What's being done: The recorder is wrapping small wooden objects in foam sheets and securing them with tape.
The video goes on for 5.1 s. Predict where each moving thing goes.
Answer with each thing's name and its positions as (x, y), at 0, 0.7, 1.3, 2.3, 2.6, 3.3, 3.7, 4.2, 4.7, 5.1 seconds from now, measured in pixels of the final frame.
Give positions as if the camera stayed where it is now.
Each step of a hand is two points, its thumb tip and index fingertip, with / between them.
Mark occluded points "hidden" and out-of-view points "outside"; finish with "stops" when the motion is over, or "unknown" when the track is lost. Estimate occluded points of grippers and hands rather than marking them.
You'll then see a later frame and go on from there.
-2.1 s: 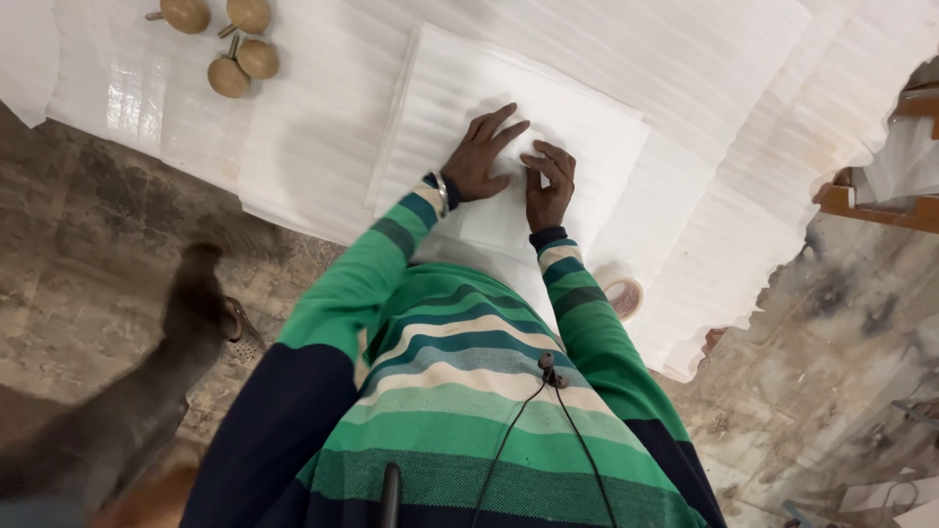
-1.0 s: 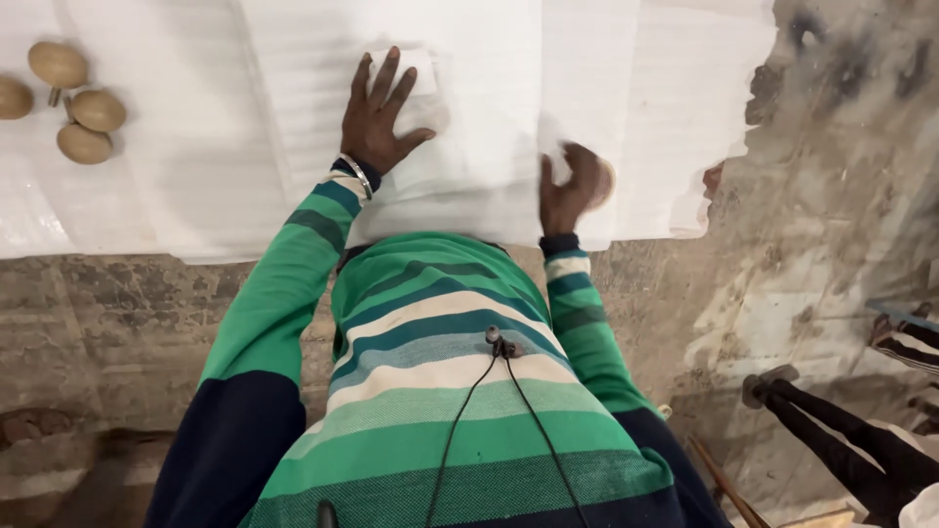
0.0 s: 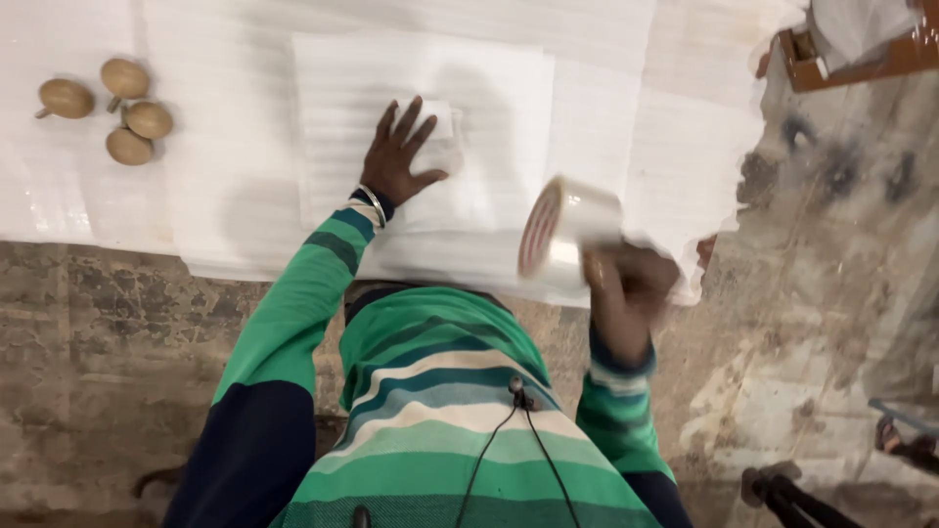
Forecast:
roll of clear tape: (569, 232) (649, 388) (466, 167) (463, 170) (451, 164) (458, 150) stops
small foam-wrapped bundle: (434, 136) (432, 131) (428, 129) (420, 128) (429, 132) (421, 166) (418, 172) stops
left hand: (445, 174)/(433, 116) (444, 174)/(430, 118) (439, 169)/(425, 121) (421, 165)/(433, 102) (431, 153)/(437, 104) (438, 127)/(447, 118) stops
right hand: (590, 248)/(596, 244) (491, 237)/(492, 236) (438, 114)/(438, 127) (443, 132)/(445, 142) (435, 127)/(457, 112) (438, 184)/(463, 185) (411, 202)/(420, 185) (420, 193)/(426, 191) (422, 201)/(421, 193) (421, 219)/(411, 188)

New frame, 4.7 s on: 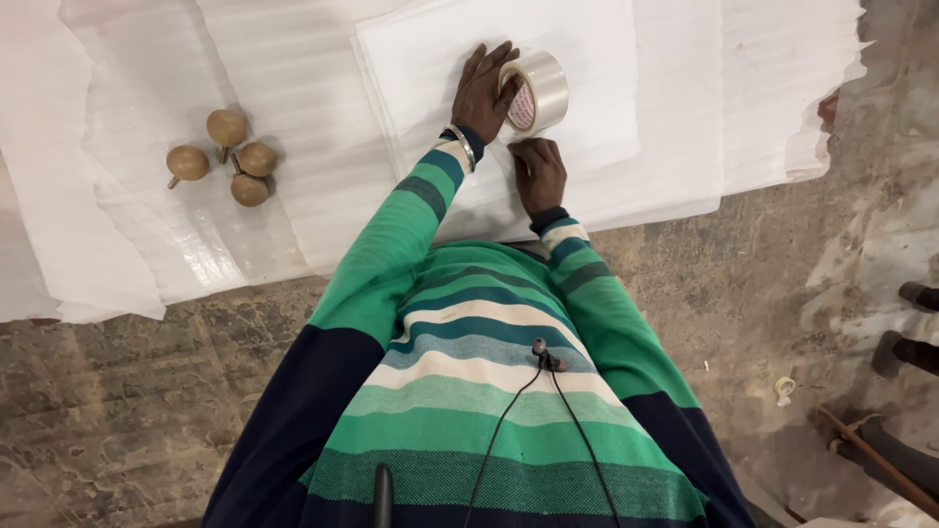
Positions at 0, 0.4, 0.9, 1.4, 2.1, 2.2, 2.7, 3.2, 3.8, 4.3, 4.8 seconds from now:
roll of clear tape: (534, 92) (531, 94) (530, 88) (534, 73) (536, 93) (537, 90) (556, 172) (548, 171) (554, 145) (562, 170) (559, 171)
small foam-wrapped bundle: (502, 129) (500, 131) (506, 126) (506, 116) (505, 101) (504, 99) (513, 97) (513, 97) (474, 85) stops
left hand: (518, 76)/(515, 53) (517, 78)/(514, 55) (521, 74)/(513, 54) (522, 91)/(517, 59) (522, 128)/(522, 59) (520, 127)/(522, 56) (520, 121)/(515, 54) (506, 126)/(514, 54) (508, 114)/(517, 97) (535, 125)/(543, 107) (537, 122)/(539, 122)
right hand: (519, 154)/(518, 146) (524, 172)/(509, 144) (527, 141)/(522, 132) (521, 114)/(557, 108) (533, 125)/(566, 59) (535, 126)/(556, 46) (534, 139)/(537, 140) (522, 138)/(528, 135) (524, 129)/(530, 118) (536, 145)/(548, 138) (535, 144)/(538, 139)

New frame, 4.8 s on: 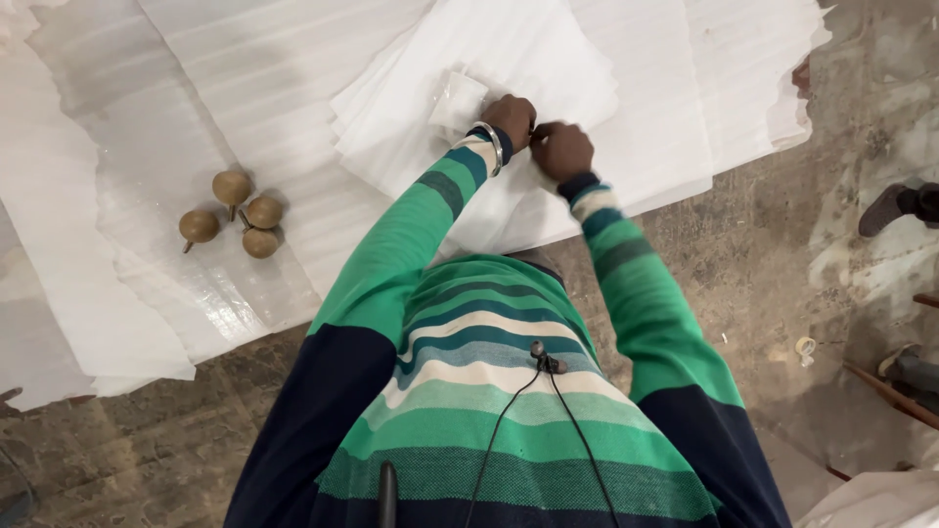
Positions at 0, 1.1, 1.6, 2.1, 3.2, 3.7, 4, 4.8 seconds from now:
roll of clear tape: (552, 173) (669, 128) stops
small foam-wrapped bundle: (461, 106) (485, 104) (319, 110) hidden hidden hidden hidden hidden
round wooden knob with bolt: (264, 211) (264, 211) (264, 211) (264, 211) (264, 211) (264, 211) (261, 209) (438, 177)
round wooden knob with bolt: (260, 242) (260, 242) (260, 242) (260, 242) (260, 242) (260, 242) (251, 237) (365, 180)
square white foam sheet: (481, 110) (481, 110) (481, 110) (481, 110) (514, 116) (484, 108) (476, 102) (476, 102)
stack of white foam sheets: (474, 110) (474, 110) (474, 110) (474, 110) (513, 118) (482, 106) stops
left hand: (524, 130)/(526, 130) (456, 91)/(440, 80) (315, 121)/(274, 115) (89, 155)/(64, 181) (471, 189)/(474, 175) (345, 209)/(307, 207) (278, 219)/(225, 216) (445, 194)/(411, 164)
right hand: (526, 151)/(528, 146) (495, 127)/(509, 102) (452, 168)/(453, 120) (551, 156)/(559, 136) (552, 192)/(555, 145) (501, 195)/(478, 177) (500, 194)/(474, 175) (444, 187)/(428, 153)

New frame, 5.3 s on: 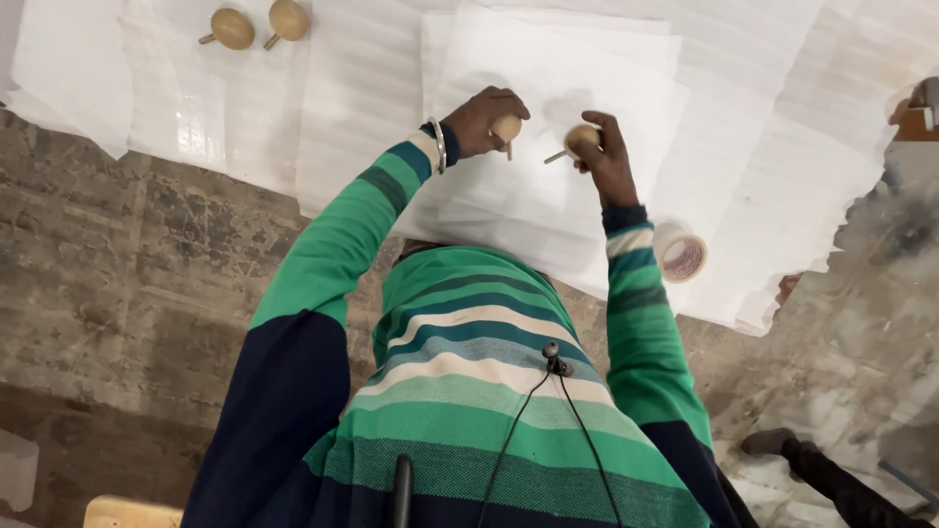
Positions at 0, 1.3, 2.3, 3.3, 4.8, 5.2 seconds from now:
round wooden knob with bolt: (582, 139) (533, 114) (514, 148) (510, 149) hidden hidden
square white foam sheet: (558, 125) (558, 125) (558, 125) (555, 121) (585, 126) (584, 125)
left hand: (505, 149)/(523, 115) (446, 162)/(430, 140) (498, 138)/(501, 102) (449, 151)/(433, 138) (537, 163)/(542, 116) (541, 167)/(546, 129)
right hand: (575, 141)/(582, 117) (534, 131)/(529, 92) (505, 153)/(527, 136) (507, 172)/(501, 107) (541, 146)/(543, 153) (546, 151)/(552, 155)

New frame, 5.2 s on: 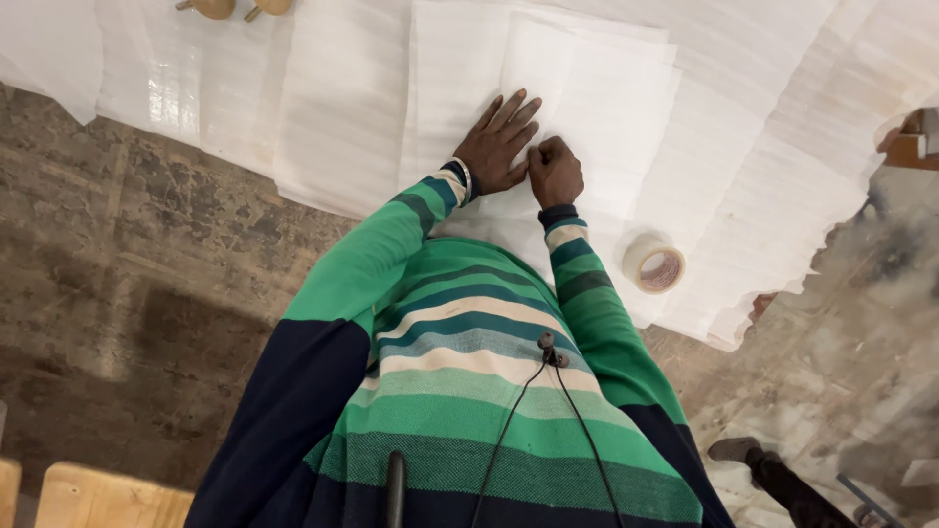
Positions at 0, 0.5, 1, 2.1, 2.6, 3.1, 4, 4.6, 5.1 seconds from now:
round wooden knob with bolt: (213, 6) (213, 6) (213, 6) (543, 128) (537, 127) (537, 130) (535, 130) hidden hidden
round wooden knob with bolt: (273, 4) (273, 4) outside hidden (578, 163) (539, 177) (531, 178) hidden hidden
square white foam sheet: (572, 125) (557, 99) (571, 73) (573, 138) (574, 152) (569, 162) (562, 154) (520, 137) (513, 130)
left hand: (525, 164)/(533, 126) (535, 167)/(537, 115) (525, 169)/(535, 143) (520, 172)/(538, 114) (520, 173)/(547, 126) (526, 176)/(546, 128) (536, 181)/(542, 129) (527, 174)/(522, 156) (509, 163)/(511, 107)
right hand: (532, 147)/(539, 152) (316, 44)/(298, 1) outside (542, 143)/(543, 104) (576, 127)/(577, 143) (528, 186)/(548, 164) (612, 175)/(644, 165) (511, 165)/(510, 156) (502, 153)/(500, 155)

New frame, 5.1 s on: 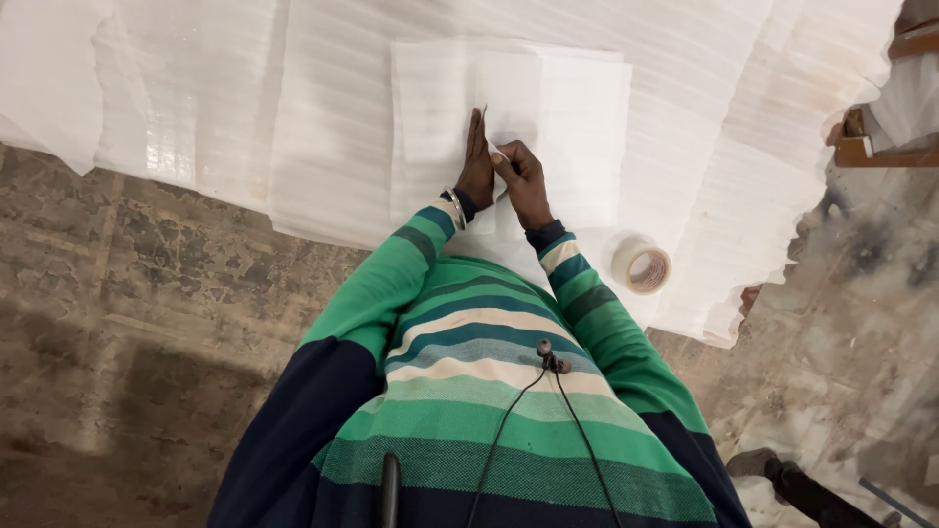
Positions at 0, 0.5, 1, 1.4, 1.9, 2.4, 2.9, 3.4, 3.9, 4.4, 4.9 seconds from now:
left hand: (500, 171)/(496, 118) (465, 138)/(472, 122) (467, 148)/(464, 153) (488, 144)/(476, 126) (494, 146)/(481, 130) (498, 150)/(477, 113) (501, 115)/(481, 109) (503, 116)/(485, 98) (503, 121)/(500, 93) (502, 129)/(508, 102) (505, 129)/(509, 105)
right hand: (494, 154)/(492, 158) (475, 159)/(479, 158) (471, 164)/(470, 157) (497, 146)/(486, 152) (523, 138)/(510, 135) (531, 116)/(542, 117) (527, 105)/(541, 104) (518, 103)/(523, 100) (518, 105)/(525, 97) (518, 95)/(526, 95) (513, 109)/(506, 73)

